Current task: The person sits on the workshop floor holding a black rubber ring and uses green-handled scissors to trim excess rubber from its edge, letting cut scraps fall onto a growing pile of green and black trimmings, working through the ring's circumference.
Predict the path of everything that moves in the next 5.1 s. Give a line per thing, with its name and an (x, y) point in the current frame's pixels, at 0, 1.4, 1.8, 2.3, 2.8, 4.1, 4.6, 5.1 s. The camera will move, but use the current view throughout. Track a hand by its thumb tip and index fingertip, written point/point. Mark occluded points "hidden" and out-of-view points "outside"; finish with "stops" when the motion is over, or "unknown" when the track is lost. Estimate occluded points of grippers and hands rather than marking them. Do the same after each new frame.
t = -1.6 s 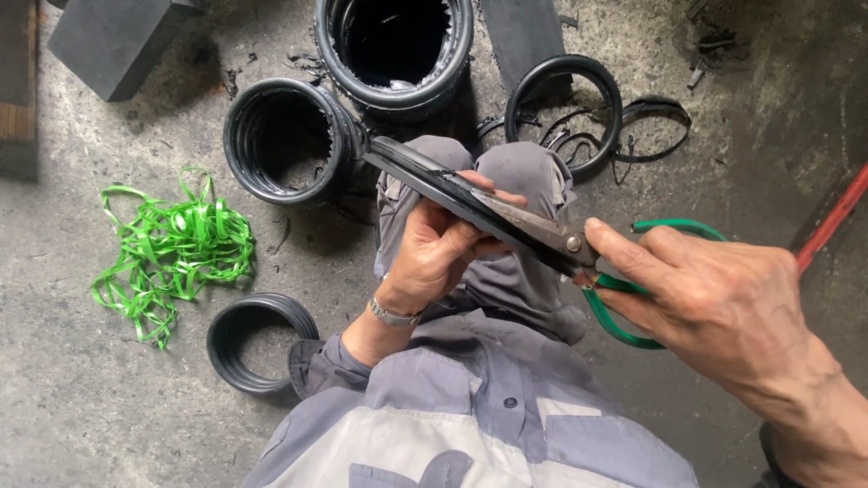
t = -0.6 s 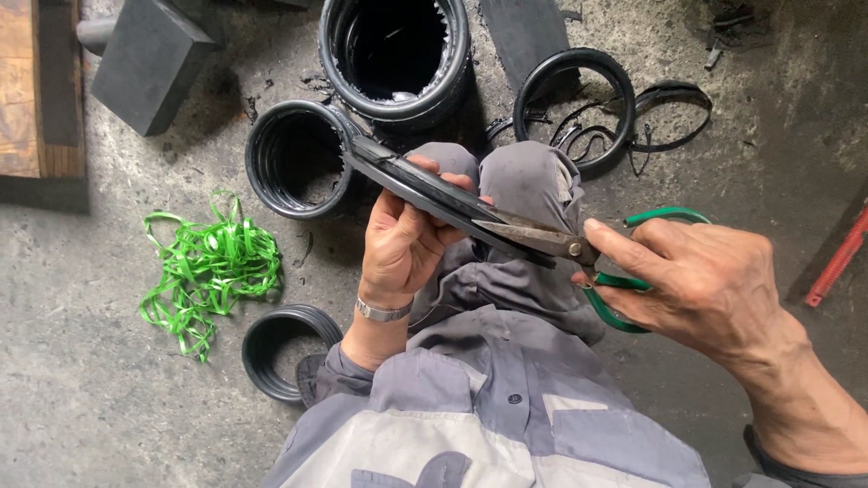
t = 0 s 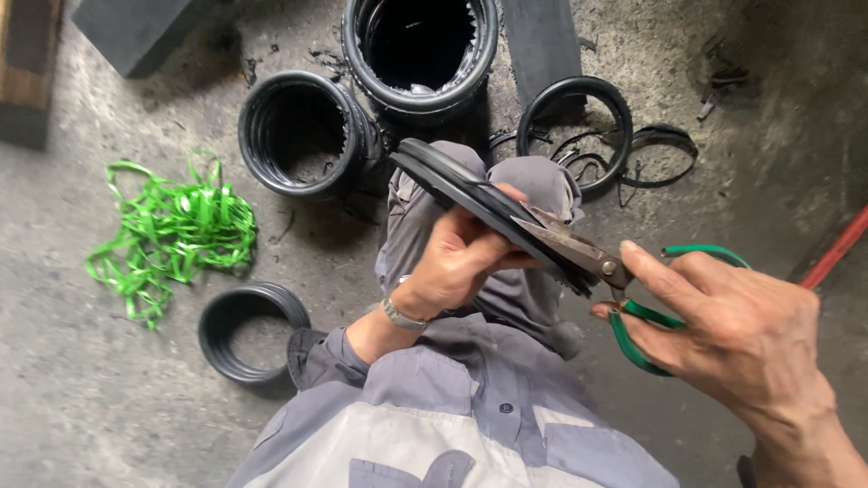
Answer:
black rubber ring: (491, 217) (464, 209) (429, 244) (451, 243) (520, 143) (489, 186) (463, 192) (463, 190)
green-handled scissors: (614, 271) (575, 230) (561, 254) (557, 104) (550, 63) (520, 143) (510, 237) (510, 255)
left hand: (506, 233)/(520, 195) (512, 239)/(524, 199) (380, 214)/(341, 171) (412, 162)/(442, 166) (451, 25)/(473, 11) (504, 182)/(515, 180) (452, 191)/(467, 190) (458, 192)/(470, 194)
right hand: (614, 311)/(630, 246) (557, 284)/(569, 198) (570, 282)/(557, 231) (516, 158)/(552, 88) (523, 125)/(550, 38) (514, 166)/(524, 136) (511, 252)/(517, 231) (507, 276)/(519, 247)

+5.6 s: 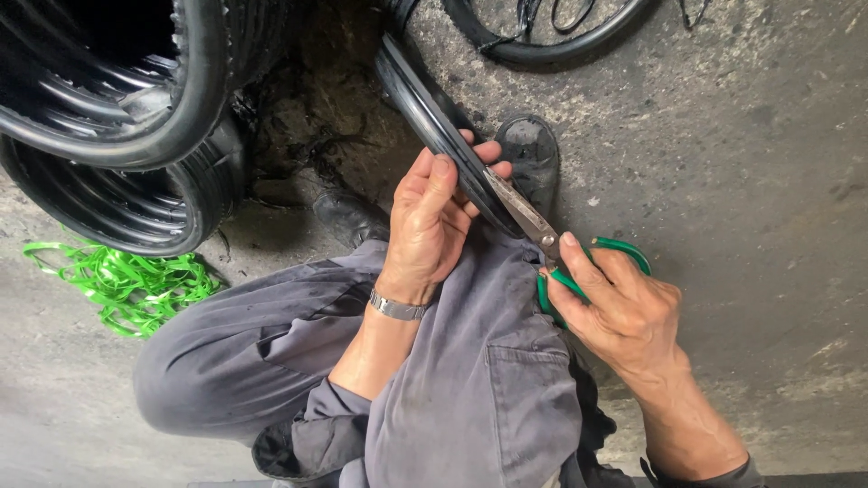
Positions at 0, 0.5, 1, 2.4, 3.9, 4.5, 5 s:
black rubber ring: (450, 136) (457, 138) (463, 144) (446, 129) (456, 143) (462, 154) (479, 157)
green-handled scissors: (551, 244) (552, 245) (552, 243) (547, 239) (555, 245) (548, 244) (553, 216)
left hand: (441, 159)/(467, 136) (457, 170)/(482, 149) (475, 183)/(496, 162) (421, 138)/(450, 118) (458, 165)/(479, 141) (476, 187)/(493, 163) (521, 228)/(530, 215)
right hand: (552, 276)/(565, 238) (554, 277)/(566, 237) (552, 278)/(565, 238) (547, 271)/(562, 233) (555, 283)/(569, 238) (550, 284)/(563, 235) (564, 257)/(563, 221)

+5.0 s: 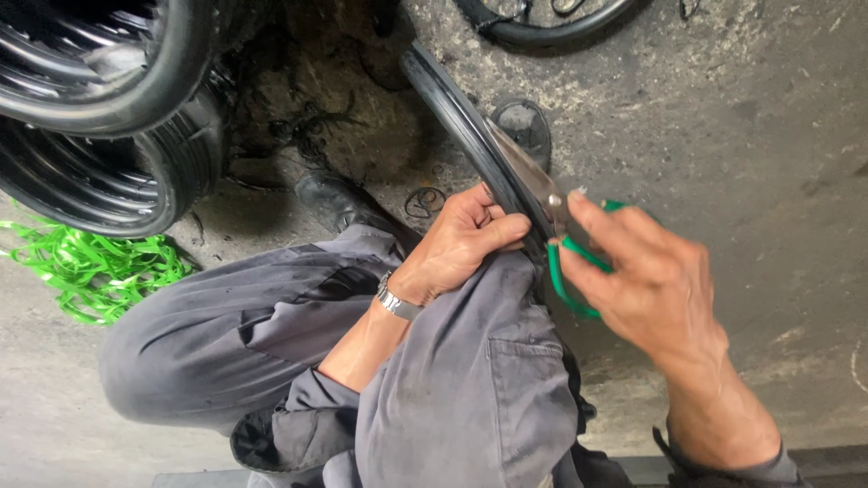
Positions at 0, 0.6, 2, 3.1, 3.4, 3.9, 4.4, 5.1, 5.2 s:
black rubber ring: (479, 145) (470, 141) (445, 112) (454, 120) (458, 125) (466, 137) (482, 141) (452, 97) (451, 96)
green-handled scissors: (556, 207) (579, 191) (546, 236) (565, 236) (561, 237) (554, 233) (552, 184) (556, 228) (555, 230)
left hand: (522, 219)/(531, 206) (428, 131)/(461, 109) (418, 120)/(442, 95) (449, 140)/(470, 113) (466, 154)/(486, 128) (491, 181)/(508, 157) (522, 220)/(539, 187) (442, 134)/(466, 109) (447, 143)/(468, 113)
right hand: (566, 249)/(566, 212) (559, 238)/(585, 184) (540, 265)/(545, 253) (562, 270)/(579, 224) (555, 274)/(566, 236) (550, 273)/(571, 223) (556, 230)/(563, 180) (552, 265)/(571, 217) (550, 267)/(571, 219)

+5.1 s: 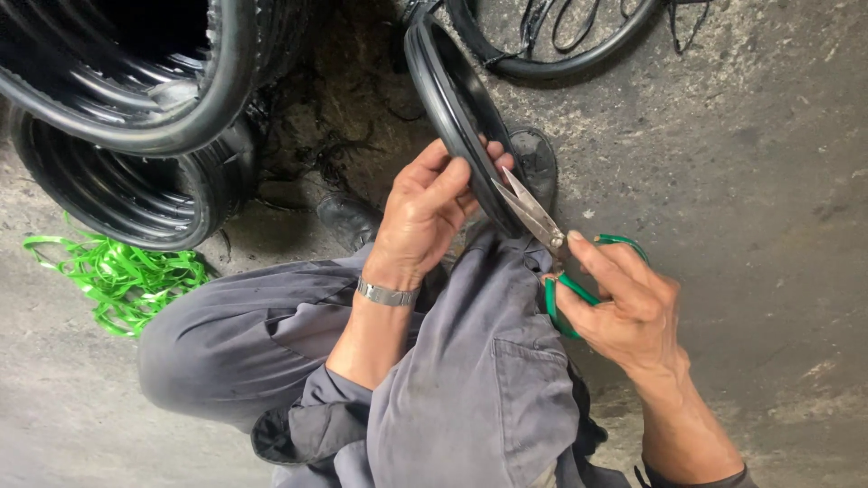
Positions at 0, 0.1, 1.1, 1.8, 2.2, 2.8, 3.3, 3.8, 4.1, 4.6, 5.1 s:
black rubber ring: (465, 127) (464, 127) (446, 114) (451, 120) (452, 123) (447, 120) (444, 126) (444, 121) stops
green-handled scissors: (559, 245) (558, 247) (551, 242) (546, 242) (546, 242) (546, 245) (510, 225) (524, 194) (567, 182) (551, 235) (546, 231)
left hand: (455, 159)/(477, 138) (459, 166)/(479, 141) (447, 152)/(471, 128) (458, 166)/(479, 145) (463, 170)/(483, 146) (457, 165)/(478, 147) (486, 185)/(481, 166) (509, 155)/(499, 136) (458, 133)/(473, 112) (442, 135)/(477, 110) (432, 134)/(466, 109)
right hand: (555, 281)/(573, 236) (554, 282)/(572, 237) (546, 272)/(559, 239) (539, 276)/(557, 233) (540, 274)/(556, 232) (542, 277)/(557, 232) (540, 245)/(513, 221) (532, 247)/(553, 213) (546, 238)/(578, 181) (552, 265)/(564, 229) (544, 259)/(561, 224)

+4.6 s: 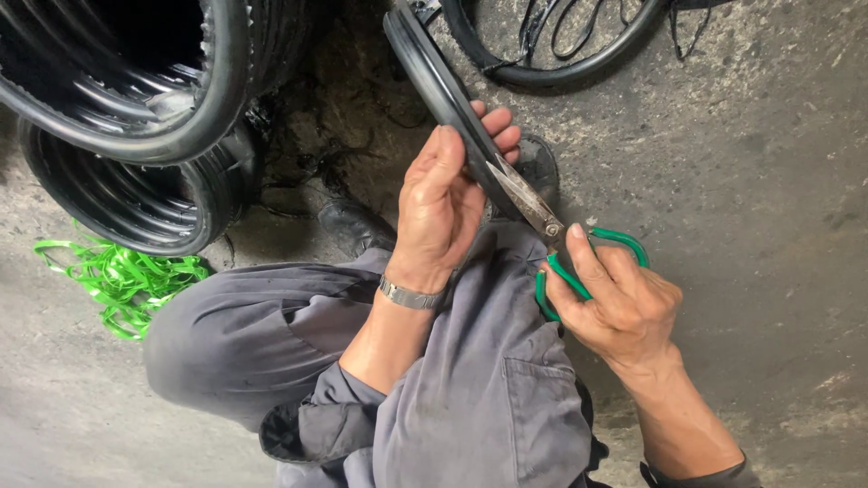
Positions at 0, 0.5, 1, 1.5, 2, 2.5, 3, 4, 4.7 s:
black rubber ring: (454, 111) (452, 114) (449, 119) (449, 124) (458, 126) (457, 130) (464, 144) (448, 125) (449, 130)
left hand: (445, 133)/(480, 109) (435, 133)/(469, 108) (447, 149)/(476, 127) (453, 161)/(481, 138) (469, 169)/(478, 133) (466, 171)/(476, 133) (486, 194)/(503, 164) (427, 132)/(465, 105) (439, 146)/(476, 124)
right hand: (555, 264)/(568, 228) (548, 259)/(564, 223) (541, 266)/(558, 228) (535, 260)/(553, 221) (550, 274)/(570, 235) (549, 279)/(568, 238) (541, 267)/(563, 222) (554, 275)/(573, 236) (541, 274)/(563, 234)

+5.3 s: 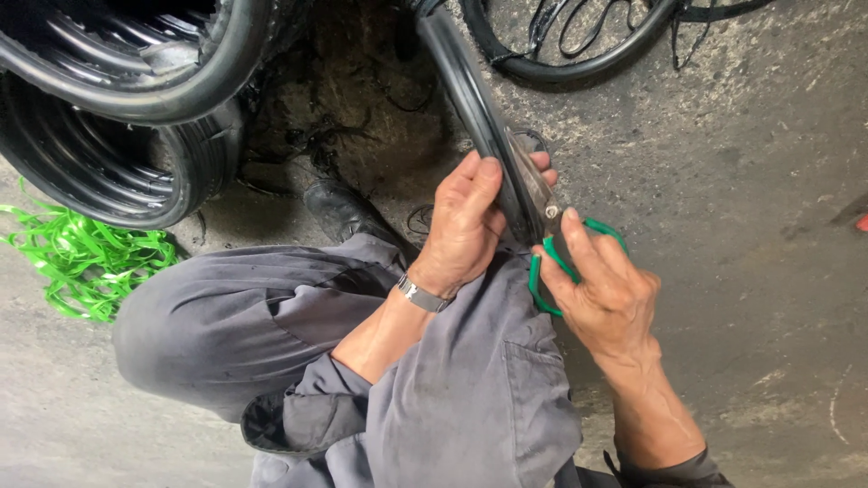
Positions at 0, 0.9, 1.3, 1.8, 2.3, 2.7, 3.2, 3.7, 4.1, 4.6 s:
black rubber ring: (481, 129) (476, 131) (488, 144) (494, 139) (486, 125) (483, 124) (492, 140) (499, 162) (487, 130) (507, 137)
green-handled scissors: (553, 220) (563, 243) (562, 235) (603, 212) (567, 241) (567, 240) (571, 237) (575, 239) (597, 247) (596, 252)
left hand: (481, 156)/(509, 142) (488, 167)/(506, 136) (503, 185)/(519, 149) (483, 159)/(512, 129) (467, 141)/(495, 108) (479, 151)/(506, 134) (512, 195)/(531, 175) (525, 206)/(543, 162) (462, 132)/(493, 116) (534, 192)/(547, 164)
right hand: (536, 256)/(564, 212) (549, 281)/(579, 238) (550, 273)/(578, 226) (585, 249)/(621, 203) (557, 269)/(586, 232) (554, 272)/(585, 234) (560, 276)/(589, 233) (562, 278)/(590, 230) (584, 275)/(619, 235) (575, 283)/(606, 246)

